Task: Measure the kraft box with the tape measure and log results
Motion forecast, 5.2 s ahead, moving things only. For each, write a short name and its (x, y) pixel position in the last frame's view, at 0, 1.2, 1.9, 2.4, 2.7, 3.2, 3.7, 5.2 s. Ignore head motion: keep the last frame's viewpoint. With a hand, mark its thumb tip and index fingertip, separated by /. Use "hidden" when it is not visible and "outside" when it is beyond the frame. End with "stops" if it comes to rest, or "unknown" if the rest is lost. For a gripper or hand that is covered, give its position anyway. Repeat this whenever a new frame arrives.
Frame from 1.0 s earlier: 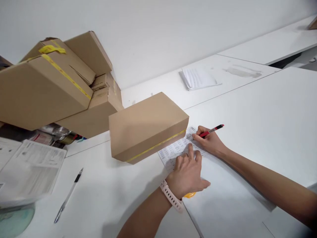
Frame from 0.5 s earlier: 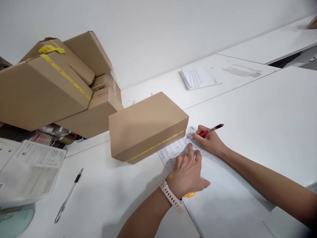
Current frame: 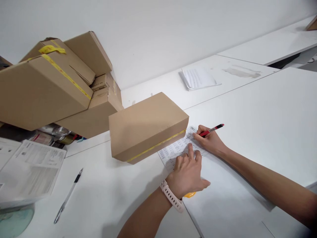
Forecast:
yellow tape measure: (189, 194) (189, 194) (189, 194) (187, 180) (189, 195) (88, 147) (91, 140) (172, 179)
red and black pen: (209, 131) (210, 132) (210, 133) (209, 140) stops
left hand: (211, 184)/(198, 153) (212, 185)/(200, 155) (213, 184)/(199, 152) (194, 197)/(185, 173) (202, 222)/(191, 182) (70, 150)/(78, 140) (82, 137)/(88, 136) (173, 181)/(178, 166)
right hand: (192, 134)/(201, 138) (193, 133)/(199, 136) (206, 136)/(198, 130) (215, 125)/(208, 123) (201, 185)/(186, 178) (178, 86)/(186, 90) (163, 102)/(169, 106) (138, 105)/(143, 104)

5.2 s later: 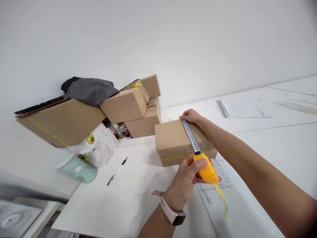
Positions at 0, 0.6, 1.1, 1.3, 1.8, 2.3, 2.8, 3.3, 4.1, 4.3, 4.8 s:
kraft box with yellow tape stripe: (183, 141) (183, 141) (186, 139) (188, 137) (189, 131) (189, 131) (188, 132) (182, 131) stops
yellow tape measure: (206, 169) (179, 195) (158, 159) (160, 146) (195, 186) (198, 188) (198, 193) (206, 220) (191, 171) (190, 171) (185, 169)
red and black pen: (247, 165) (247, 165) (247, 165) (247, 165) (247, 165) (247, 165) (247, 165) (247, 165) (255, 163) (271, 159) (253, 159)
left hand: (209, 161)/(211, 164) (190, 213)/(177, 174) (164, 161)/(158, 149) (165, 146)/(160, 138) (207, 195)/(200, 174) (208, 199)/(201, 178) (209, 209)/(200, 181) outside/(212, 211) (191, 174)/(190, 158) (190, 173)/(190, 158) (257, 200)/(238, 173)
right hand: (180, 120)/(184, 120) (233, 103)/(224, 112) (220, 127)/(214, 119) (215, 116)/(215, 118) (207, 110)/(199, 112) (205, 114)/(191, 111) (196, 118)/(197, 109) (240, 122)/(224, 123) (248, 154)/(241, 151) (261, 150)/(251, 147) (236, 150)/(233, 156)

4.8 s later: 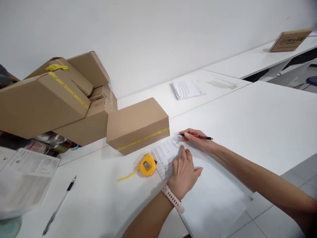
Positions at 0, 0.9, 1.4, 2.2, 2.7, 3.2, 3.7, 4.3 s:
right hand: (184, 133)/(184, 138) (183, 138)/(190, 140) stops

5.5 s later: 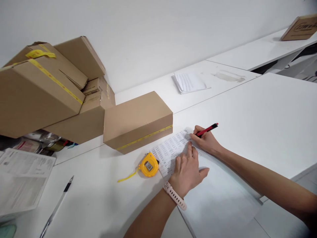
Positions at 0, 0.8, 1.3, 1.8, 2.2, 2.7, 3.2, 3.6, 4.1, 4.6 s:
yellow tape measure: (149, 165) (156, 169) (162, 172) (93, 134) (92, 129) (94, 129) (93, 130) (101, 164) (131, 152) (139, 133)
red and black pen: (205, 130) (197, 147) stops
left hand: (208, 169)/(194, 148) (168, 166)/(164, 154) (166, 185)/(163, 165) (79, 136)/(85, 131) (79, 125)/(81, 126) (81, 125)/(89, 125) (80, 126)/(88, 128) (89, 179)/(94, 159) (116, 153)/(134, 145) (133, 123)/(140, 129)
right hand: (190, 135)/(197, 137) (202, 127)/(193, 120) (174, 157)/(169, 157) (162, 92)/(171, 99) (154, 101)/(160, 101) (155, 102)/(161, 104) (154, 102)/(163, 105) (146, 88)/(153, 93) (129, 88)/(130, 93) unknown

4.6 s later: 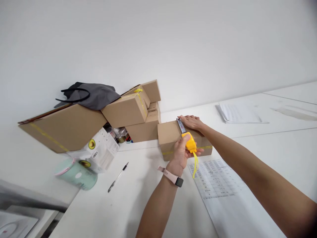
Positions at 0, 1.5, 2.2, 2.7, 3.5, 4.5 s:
yellow tape measure: (189, 142) (156, 144) (198, 168) (207, 177) (202, 174) outside
left hand: (191, 133)/(191, 139) (161, 145)/(158, 137) (207, 171)/(195, 157) (218, 181)/(202, 165) (216, 183)/(196, 162) outside/(218, 211)

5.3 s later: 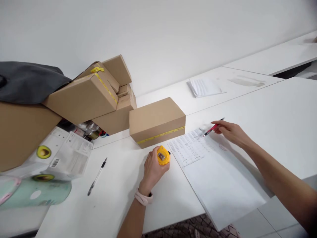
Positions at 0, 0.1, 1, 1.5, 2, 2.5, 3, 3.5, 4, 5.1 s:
red and black pen: (214, 127) (220, 124) (186, 145) (185, 143) stops
left hand: (166, 163)/(161, 148) (165, 162)/(159, 148) (190, 177)/(187, 161) (190, 177)/(181, 158) stops
right hand: (218, 128)/(212, 125) (222, 126)/(218, 121) (173, 144)/(176, 146) (174, 145)/(178, 147) (175, 148)/(180, 149) stops

